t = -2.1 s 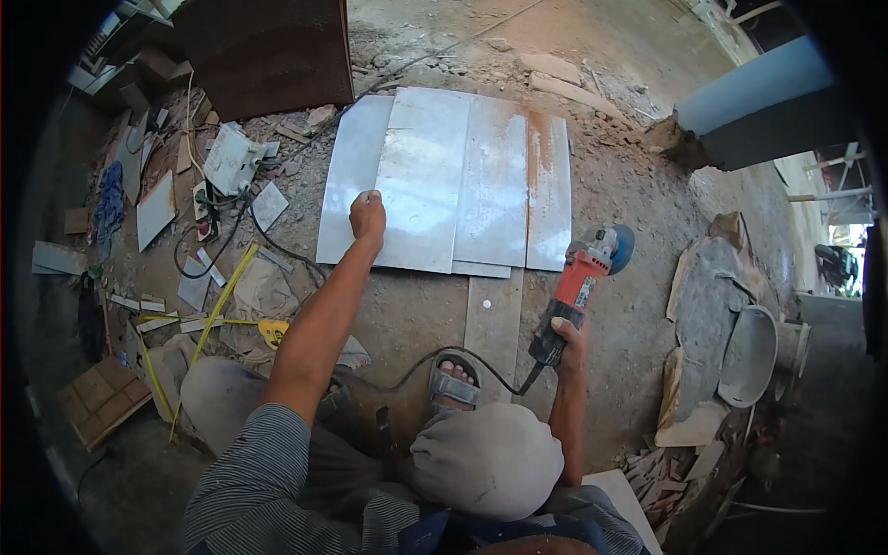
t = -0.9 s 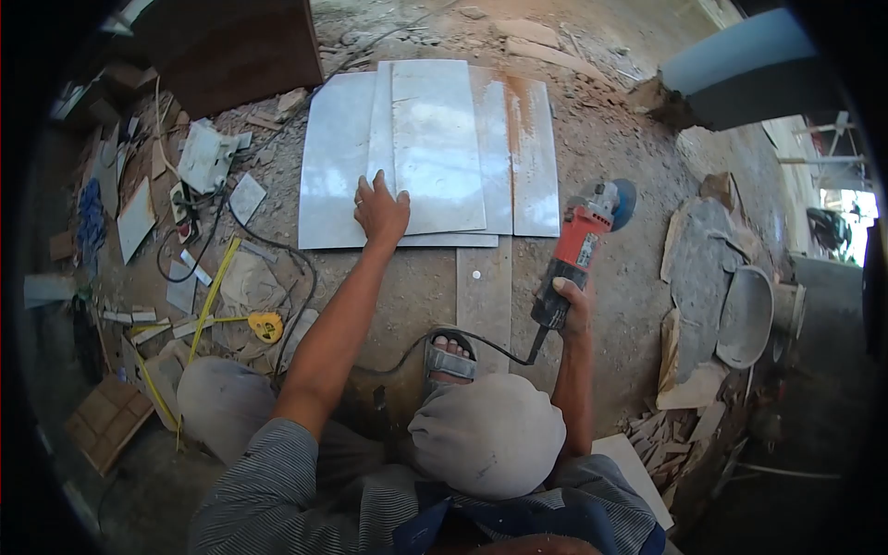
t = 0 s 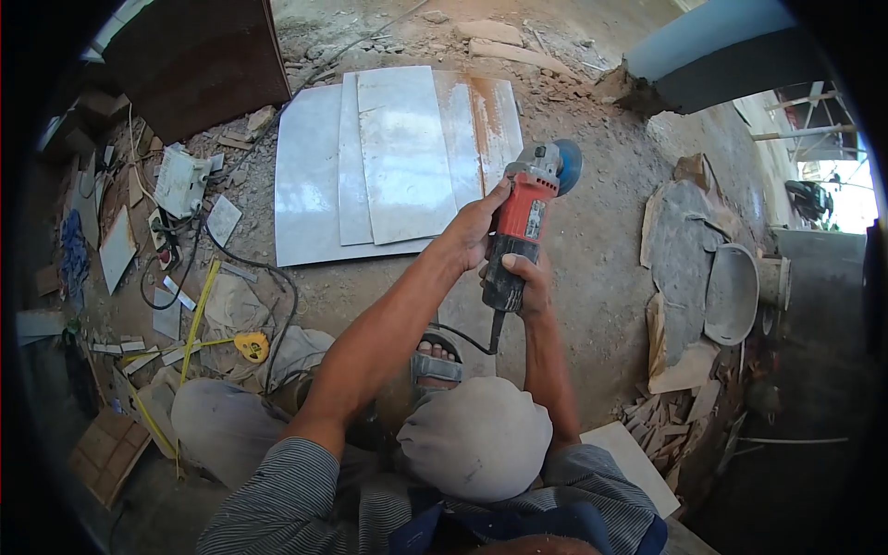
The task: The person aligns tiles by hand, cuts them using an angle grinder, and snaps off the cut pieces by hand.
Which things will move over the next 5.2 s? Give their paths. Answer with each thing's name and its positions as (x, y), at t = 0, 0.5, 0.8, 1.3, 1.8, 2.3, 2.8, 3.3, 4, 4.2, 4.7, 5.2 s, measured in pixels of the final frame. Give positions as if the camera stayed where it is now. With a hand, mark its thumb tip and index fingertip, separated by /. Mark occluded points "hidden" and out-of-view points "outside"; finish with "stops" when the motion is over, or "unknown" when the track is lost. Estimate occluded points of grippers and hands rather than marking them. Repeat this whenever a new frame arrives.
red angle grinder with blue disc: (523, 218) (570, 250) (592, 266) stops
narrow rust-stained tile strip: (497, 128) (497, 128) (497, 128) (497, 128) (497, 128) (504, 150) (525, 134) (723, 317) (646, 471) (637, 463) (633, 469) (642, 486)
left hand: (502, 180)/(524, 196) (410, 206)/(396, 198) (388, 233)/(369, 210) (386, 241)/(371, 216) (380, 236)/(367, 209) (368, 326)/(370, 277) (356, 314)/(356, 267) (346, 253)/(346, 223) (337, 233)/(335, 208) (333, 232)/(326, 206) (369, 233)/(356, 205) (368, 243)/(360, 215)
right hand: (511, 257)/(499, 240) (545, 274)/(564, 261) (566, 285)/(597, 283) (564, 282)/(599, 281) (567, 284)/(604, 278) (500, 221)/(532, 218) (560, 184)/(563, 186) (803, 334)/(798, 325) (683, 490)/(687, 492) (676, 490)/(680, 495) (665, 504)/(669, 508) (609, 397)/(623, 383)

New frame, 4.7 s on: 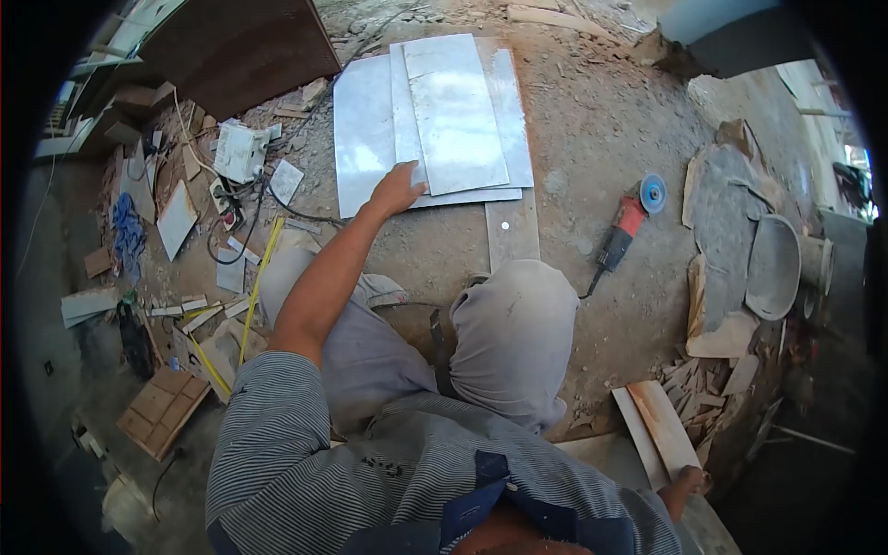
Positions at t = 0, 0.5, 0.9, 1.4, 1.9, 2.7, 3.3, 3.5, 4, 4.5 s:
white rectangular cut tile: (455, 111) (453, 111) (454, 108) (461, 135) (417, 113) (185, 314) (180, 281) (184, 273) (206, 298) (248, 320)
narrow rust-stained tile strip: (665, 429) (677, 453) stops
left hand: (425, 186)/(412, 162) (425, 195)/(416, 170) (458, 192)/(431, 169) (420, 168)/(411, 178) (350, 160)/(364, 150) (195, 336)/(200, 329) (184, 319)/(192, 304) (189, 309)/(197, 299) (217, 343)/(217, 335) (248, 383)/(249, 374)
right hand: (691, 473)/(694, 478) (646, 350)/(660, 337) (475, 177)/(503, 147) (484, 187)/(490, 191) (456, 193)/(450, 179) (515, 235)/(520, 226) (487, 191)/(492, 178) (499, 205)/(506, 191) (530, 230)/(538, 218) (526, 203)/(536, 196)

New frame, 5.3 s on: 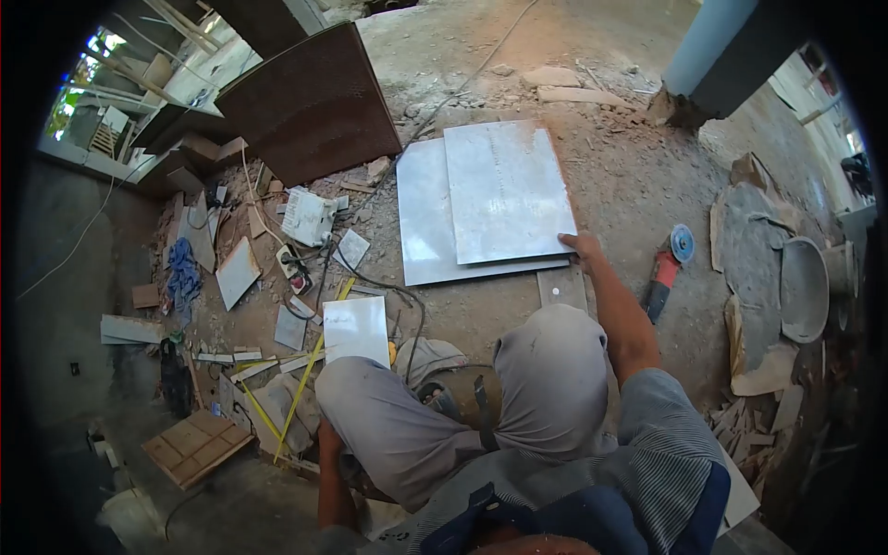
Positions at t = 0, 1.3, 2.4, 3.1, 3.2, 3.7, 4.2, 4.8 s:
wide white tile with rust-stained edge: (508, 191) (633, 174) (726, 151) (706, 127) stops
large white square tile: (426, 215) (426, 215) (426, 215) (426, 215) (426, 215) (426, 215) (476, 208) (475, 207)
left hand: (343, 424)/(332, 412) (353, 385)/(344, 376) (330, 372)/(320, 370) (302, 395)/(293, 392) (291, 399)/(283, 396) (259, 332)/(256, 329) (412, 240)/(401, 237) (403, 252)/(403, 254)
right hand: (560, 237)/(566, 238) (704, 171)/(699, 167) (753, 122)/(743, 105) (721, 76)/(718, 63) (717, 77)/(714, 57) (691, 83)/(697, 63) (556, 291)/(560, 275) (550, 252)/(565, 238)

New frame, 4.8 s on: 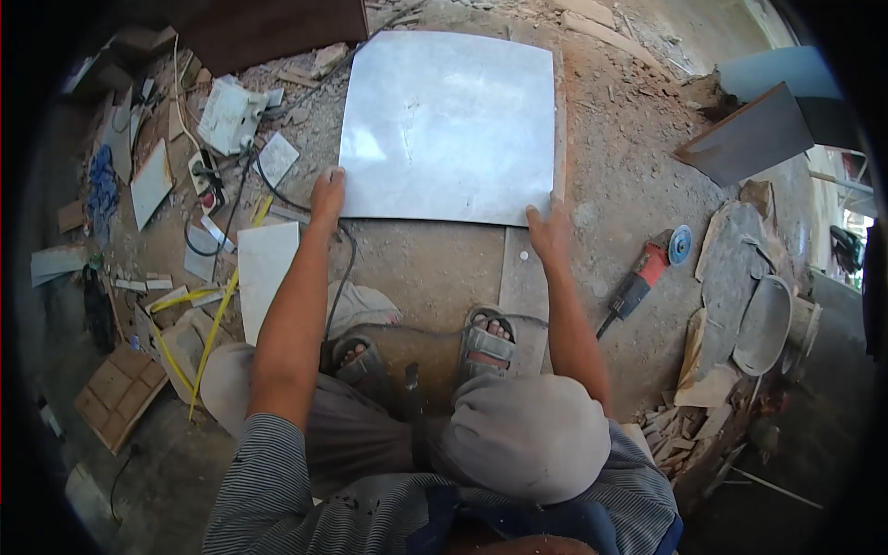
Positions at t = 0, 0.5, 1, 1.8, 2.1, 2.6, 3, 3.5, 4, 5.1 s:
white rectangular cut tile: (265, 277) (265, 277) (265, 277) (265, 277) (265, 277) (265, 277) (269, 288) (215, 259) (460, 91) (511, 118)
large white square tile: (447, 126) (452, 133) (524, 146) (517, 122) (518, 120) (538, 134) stops
left hand: (340, 169)/(341, 171) (340, 173)/(347, 176) (427, 173)/(434, 178) (434, 157)/(433, 146) (429, 153)/(421, 140) (258, 232)/(241, 236) (249, 327)/(246, 329) (189, 317)/(196, 300) (393, 78)/(406, 90) (470, 106)/(451, 101)
right hand: (533, 209)/(554, 196) (571, 185)/(562, 199) (629, 207)/(622, 221) (621, 184)/(624, 179) (616, 188)/(619, 180) (486, 298)/(477, 291) (440, 298)/(435, 287) (434, 308)/(427, 299) (501, 231)/(503, 202) (541, 210)/(535, 209)

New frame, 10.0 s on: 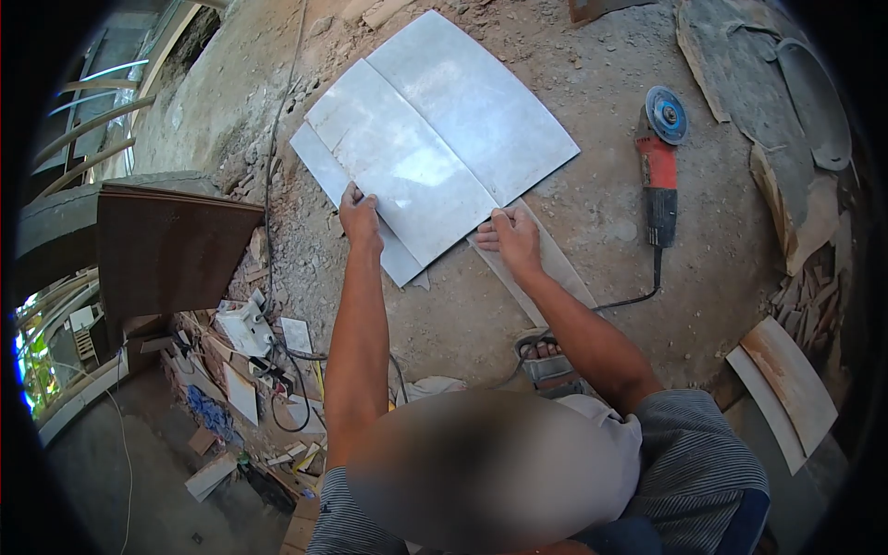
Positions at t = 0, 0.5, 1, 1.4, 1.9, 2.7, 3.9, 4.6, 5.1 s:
red angle grinder with blue disc: (660, 166) (660, 166) (663, 170) (498, 263) (460, 258) (509, 215) (457, 269) (464, 253) (461, 244)
left hand: (373, 195)/(353, 183) (358, 226)/(340, 216) (440, 250)/(456, 253) (481, 291)/(504, 237) (445, 269)/(441, 217) (438, 201)/(507, 187) (393, 269)/(453, 231) (402, 247)/(463, 217) (401, 232)/(464, 208)
right hand: (496, 210)/(493, 216) (628, 201)/(655, 170) (646, 210)/(682, 180) (516, 339)/(513, 256) (485, 336)/(452, 287) (514, 290)/(489, 245) (465, 339)/(451, 265) (471, 320)/(456, 253) (465, 310)/(455, 249)

